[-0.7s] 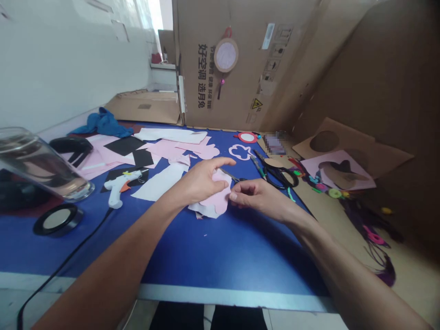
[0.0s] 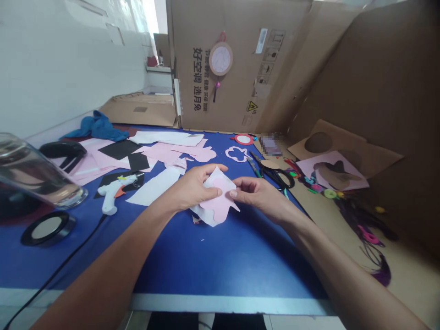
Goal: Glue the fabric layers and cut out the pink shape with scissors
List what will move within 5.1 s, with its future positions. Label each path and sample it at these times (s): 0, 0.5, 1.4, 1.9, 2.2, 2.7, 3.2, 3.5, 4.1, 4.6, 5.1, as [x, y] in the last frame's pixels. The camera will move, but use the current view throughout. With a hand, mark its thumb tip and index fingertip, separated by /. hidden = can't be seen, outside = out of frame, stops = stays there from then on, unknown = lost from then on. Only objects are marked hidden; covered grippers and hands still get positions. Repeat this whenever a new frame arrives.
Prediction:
pink shape layered on white fabric: [217, 199] [217, 200] [236, 171] [228, 168] [219, 167] [205, 161] [202, 161] [201, 159] [209, 161] [197, 159] [195, 159]
black-handled scissors: hidden hidden hidden hidden hidden [236, 186] [242, 191] [245, 191] [223, 197] [229, 186] [225, 187]
left hand: [222, 193]/[226, 170] [222, 195]/[228, 171] [226, 170]/[227, 173] [240, 178]/[235, 169] [228, 174]/[223, 169] [216, 166]/[206, 165] [209, 164]/[203, 163] [205, 164]/[199, 161] [212, 168]/[208, 165] [202, 163]/[196, 160] [201, 163]/[197, 160]
right hand: [227, 194]/[230, 195] [230, 185]/[235, 198] [247, 166]/[251, 170] [241, 166]/[242, 173] [238, 170]/[236, 172] [242, 191]/[238, 186] [248, 197]/[246, 195] [253, 198]/[247, 193] [222, 200]/[218, 193] [223, 193]/[221, 185] [218, 194]/[219, 192]

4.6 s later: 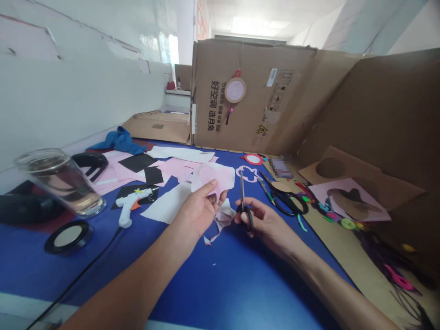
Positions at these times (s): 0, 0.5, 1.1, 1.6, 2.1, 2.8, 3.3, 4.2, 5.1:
black-handled scissors: [244, 207] [240, 209] [239, 208] [239, 207] [239, 207] [238, 208] [237, 207] [254, 203] [249, 218]
right hand: [240, 215]/[235, 205] [236, 216]/[233, 213] [233, 215]/[231, 211] [232, 216]/[231, 212] [231, 216]/[230, 211] [230, 214]/[230, 210] [230, 214]/[229, 211] [250, 212]/[246, 209] [249, 231]/[242, 225]

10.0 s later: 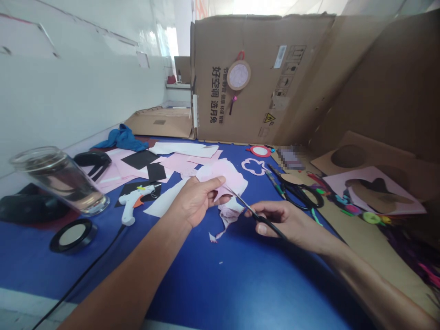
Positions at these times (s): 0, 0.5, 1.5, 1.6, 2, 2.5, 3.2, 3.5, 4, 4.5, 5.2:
left hand: [227, 179]/[226, 176] [227, 179]/[226, 177] [232, 190]/[230, 187] [233, 189]/[231, 187] [235, 190]/[232, 188] [236, 190]/[233, 187] [227, 178]/[225, 180] [225, 180]/[222, 178] [229, 186]/[228, 182] [231, 185]/[230, 183] [234, 185]/[230, 183]
right hand: [252, 228]/[246, 222] [253, 231]/[246, 222] [253, 227]/[247, 221] [253, 227]/[247, 221] [253, 225]/[246, 220] [252, 223]/[246, 220] [251, 225]/[244, 220] [252, 225]/[245, 220] [253, 221]/[246, 218] stops

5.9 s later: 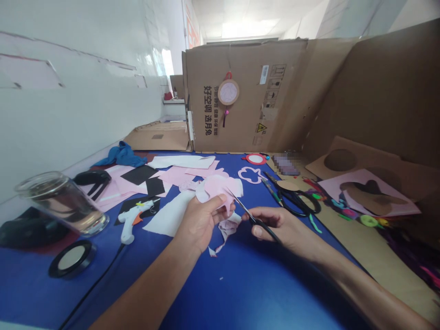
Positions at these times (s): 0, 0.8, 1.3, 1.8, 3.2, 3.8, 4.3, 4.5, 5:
pink shape layered on white fabric: [220, 191] [221, 190] [219, 192] [218, 192] [218, 195] [219, 198] [217, 220] [218, 219] [221, 217]
black-handled scissors: [252, 217] [254, 216] [254, 219] [254, 217] [250, 216] [255, 219] [255, 229] [255, 227] [253, 226]
left hand: [229, 197]/[225, 193] [231, 198]/[225, 193] [229, 198]/[227, 196] [232, 196]/[227, 195] [229, 198]/[226, 194] [213, 184]/[213, 185] [231, 212]/[227, 211] [234, 211]/[228, 205] [235, 205]/[229, 203]
right hand: [248, 231]/[242, 228] [251, 230]/[245, 228] [251, 233]/[244, 229] [252, 230]/[245, 230] [247, 226]/[238, 224] [253, 231]/[242, 226] [253, 243]/[244, 237] [254, 240]/[244, 235] [250, 234]/[242, 232]

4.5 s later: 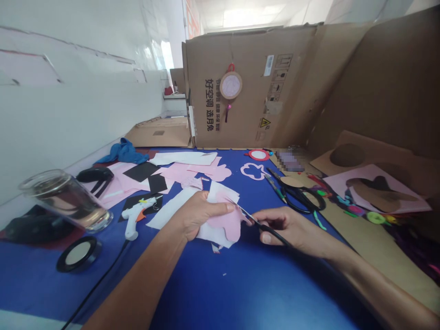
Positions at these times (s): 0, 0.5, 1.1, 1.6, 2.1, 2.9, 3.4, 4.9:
pink shape layered on white fabric: [221, 216] [224, 214] [224, 214] [224, 213] [223, 214] [223, 215] [222, 215] [225, 205]
black-handled scissors: [258, 225] [257, 223] [254, 222] [253, 221] [252, 221] [250, 223] [248, 223] [247, 212]
left hand: [237, 208]/[231, 202] [238, 203]/[232, 200] [240, 199]/[234, 199] [241, 200]/[235, 201] [239, 201]/[235, 203] [233, 198]/[225, 200] [234, 199]/[227, 202] [235, 189]/[227, 192]
right hand: [258, 238]/[247, 232] [253, 232]/[245, 228] [255, 229]/[247, 233] [253, 230]/[247, 235] [253, 230]/[246, 236] [255, 229]/[242, 238] [252, 228]/[244, 238] [246, 217]/[238, 220]

